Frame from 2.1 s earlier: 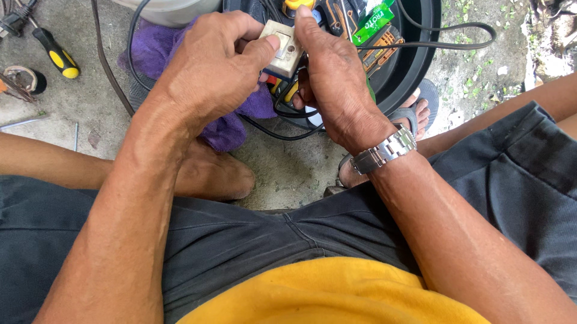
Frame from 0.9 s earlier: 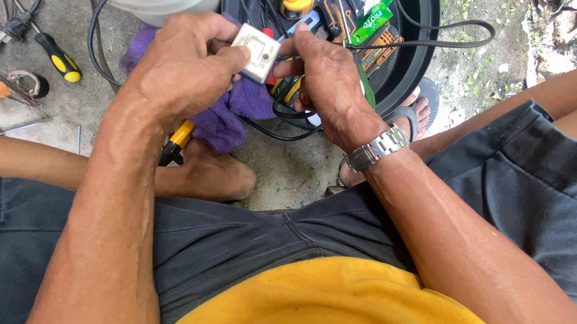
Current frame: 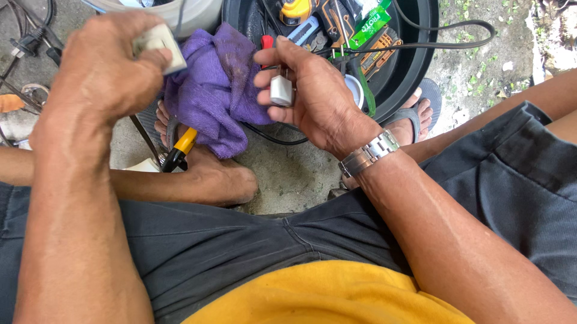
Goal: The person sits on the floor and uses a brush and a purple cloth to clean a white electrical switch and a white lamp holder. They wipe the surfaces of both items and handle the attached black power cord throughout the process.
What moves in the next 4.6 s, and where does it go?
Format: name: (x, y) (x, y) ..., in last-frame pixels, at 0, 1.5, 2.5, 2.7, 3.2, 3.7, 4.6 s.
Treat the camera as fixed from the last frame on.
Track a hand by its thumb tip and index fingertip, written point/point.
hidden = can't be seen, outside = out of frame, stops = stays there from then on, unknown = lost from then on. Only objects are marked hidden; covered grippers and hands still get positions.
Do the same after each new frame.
white electrical switch: (160, 50) (156, 108) (156, 140) stops
small white plug adapter: (281, 90) (264, 119) (264, 117) (262, 114) (268, 111) hidden hidden
black power cord with plug: (424, 45) (424, 45) (424, 45) (424, 45) (420, 44) (407, 38) (316, 102)
left hand: (163, 51)/(153, 18) (137, 113)/(166, 83) (169, 108)/(174, 102) (175, 101)/(168, 99) (195, 84)/(191, 81) (256, 62)/(259, 63) (290, 65)/(292, 79)
right hand: (285, 40)/(259, 63) (257, 97)/(248, 97) (252, 90)/(244, 98) (253, 91)/(245, 93) (261, 90)/(253, 86) (339, 65)/(334, 57) (314, 67)/(321, 54)

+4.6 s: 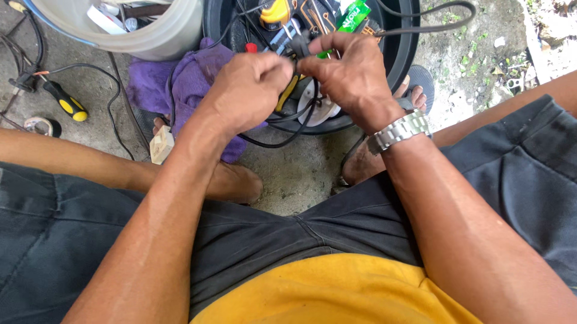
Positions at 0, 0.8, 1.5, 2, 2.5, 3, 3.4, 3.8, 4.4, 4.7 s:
small white plug adapter: hidden (337, 32) (331, 44) (322, 48) (318, 22) (315, 32) (311, 36) (309, 40) hidden hidden
black power cord with plug: (311, 103) (301, 99) (319, 74) (316, 74) (311, 52) (310, 56) (307, 55) (305, 56) (300, 65) (298, 68)
left hand: (283, 69)/(286, 81) (316, 65)/(311, 85) (319, 94)/(294, 101) (316, 95)/(296, 101) (310, 70)/(300, 94) (314, 72)/(301, 98) (308, 68)/(301, 93) (304, 70)/(295, 88) (301, 76)/(287, 99) (300, 79)/(289, 104)
right hand: (307, 69)/(312, 56) (347, 15)/(333, 2) (338, 35)/(325, 3) (327, 32)/(321, 15) outside/(307, 15) (335, 9)/(306, 27) (328, 9)/(305, 30) (321, 16)/(301, 37) (308, 33)/(296, 53) (309, 41)/(301, 66)

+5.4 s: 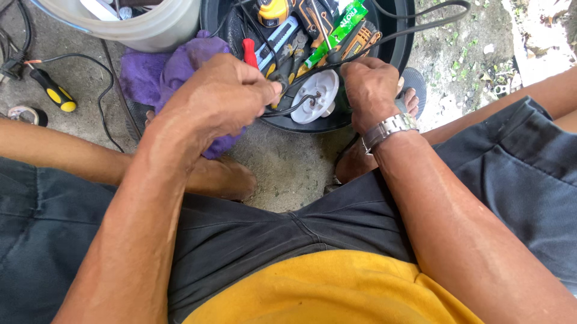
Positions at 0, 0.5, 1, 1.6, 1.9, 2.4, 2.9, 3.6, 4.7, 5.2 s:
black power cord with plug: (311, 72) (287, 110) (303, 71) (278, 55) (278, 79) (261, 57) (277, 66) (244, 90) (280, 74) (281, 94)
white round lamp holder: (315, 95) (315, 95) (315, 95) (312, 94) (316, 91) (332, 64) (314, 57) (307, 64) (334, 68) (342, 72)
left hand: (278, 88)/(270, 106) (262, 58)/(267, 73) (300, 98)/(285, 90) (262, 78)/(255, 63) (252, 100)/(252, 79) (260, 72)/(235, 73) (281, 78)/(272, 78) (249, 22)/(253, 56) (301, 116)/(303, 133) (313, 142)/(322, 157)
right hand: (342, 68)/(348, 63) (361, 37)/(356, 47) (319, 37)/(315, 47) (324, 99)/(336, 104) (337, 91)/(340, 98) (363, 58)/(364, 57) (338, 62)/(328, 63) (339, 6)/(311, 34) (342, 54)/(344, 56) (342, 81)/(364, 51)

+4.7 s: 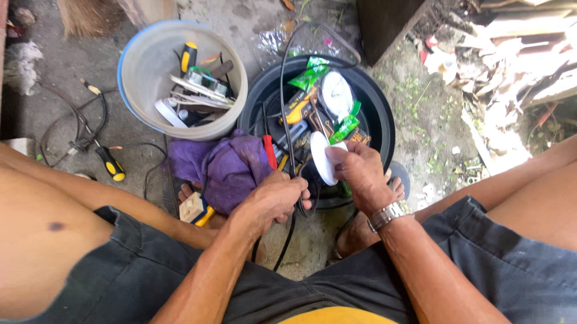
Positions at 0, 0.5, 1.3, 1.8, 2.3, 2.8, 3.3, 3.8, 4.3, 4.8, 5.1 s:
black power cord with plug: (290, 157) (291, 172) (293, 174) (283, 172) (276, 165) (285, 159) (283, 157) (282, 133) (264, 141) (253, 122) (245, 122)
white round lamp holder: (325, 158) (329, 164) (321, 167) (312, 172) (309, 166) (314, 170) (313, 165) (319, 149) (292, 157) (282, 128) (276, 127)
black basin of tools: (316, 131) (316, 131) (316, 131) (316, 131) (316, 131) (316, 131) (316, 131) (316, 131) (316, 131) (333, 133) (337, 131)
left hand: (303, 185)/(304, 197) (311, 204)/(317, 215) (315, 209)/(322, 217) (311, 186)/(311, 189) (297, 172)/(294, 192) (304, 170)/(299, 191) (301, 166)/(299, 188) (295, 146)/(283, 171) (286, 146)/(281, 158) (276, 120)/(264, 122) (269, 119)/(262, 120)
right hand: (330, 149)/(332, 148) (330, 168)/(343, 150) (323, 172)/(334, 153) (315, 176)/(326, 158) (338, 146)/(333, 152) (311, 160)/(319, 152) (313, 160)/(319, 148) (322, 143)/(325, 134) (312, 186)/(301, 212) (330, 196)/(313, 192) (350, 197)/(340, 193)

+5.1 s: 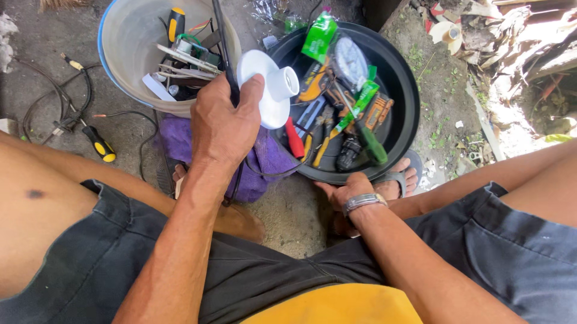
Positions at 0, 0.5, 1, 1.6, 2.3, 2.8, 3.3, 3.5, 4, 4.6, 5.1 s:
black power cord with plug: (231, 81) (229, 82) (233, 87) (218, 89) (210, 88) (215, 90) (234, 102) (239, 107) (235, 100) (243, 133) (224, 118)
white round lamp holder: (267, 88) (261, 86) (262, 96) (248, 106) (244, 102) (247, 104) (268, 125) (272, 132) (275, 124) (292, 124) (287, 124)
black basin of tools: (335, 103) (363, 96) (361, 94) (371, 109) (391, 102) (405, 102) (404, 116) stops
translucent white bucket of parts: (170, 50) (170, 50) (170, 50) (170, 50) (170, 50) (170, 50) (170, 50) (170, 50) (170, 50) (170, 50) (183, 62)
left hand: (259, 77)/(252, 80) (253, 76)/(241, 84) (254, 84)/(239, 99) (237, 88)/(231, 98) (229, 88)/(227, 99) (236, 92)/(235, 102) (255, 109)/(254, 124) (261, 112)/(258, 131) (249, 94)/(259, 114) (230, 76)/(241, 114) (193, 59)/(214, 86)
right hand: (346, 174)/(335, 170) (376, 167)/(362, 164) (317, 148)/(304, 138) (335, 150)/(321, 144) (354, 151)/(339, 146) (360, 143)/(352, 131) (314, 114)/(297, 120) (293, 115)/(283, 112) (276, 120)/(274, 106) (293, 114)/(292, 111) (287, 114)/(288, 111)

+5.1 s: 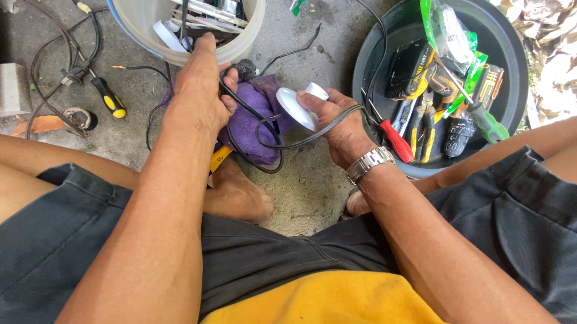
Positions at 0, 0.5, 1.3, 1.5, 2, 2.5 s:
black power cord with plug: (234, 96) (225, 102) (236, 77) (278, 53) (245, 34) (283, 61)
white round lamp holder: (301, 105) (296, 103) (309, 105) (328, 154) (363, 145) (349, 128)
translucent white bucket of parts: (186, 14) (170, 25) (121, 34) stops
left hand: (205, 29)/(226, 61) (172, 50)/(189, 65) (256, 63)/(245, 77) (293, 61)/(283, 70) (261, 41)/(263, 51) (295, 76)/(280, 84)
right hand: (301, 93)/(302, 92) (295, 95)/(301, 88) (304, 102)/(320, 89) (320, 142)/(335, 137) (351, 141)/(366, 134) (336, 112)/(333, 112)

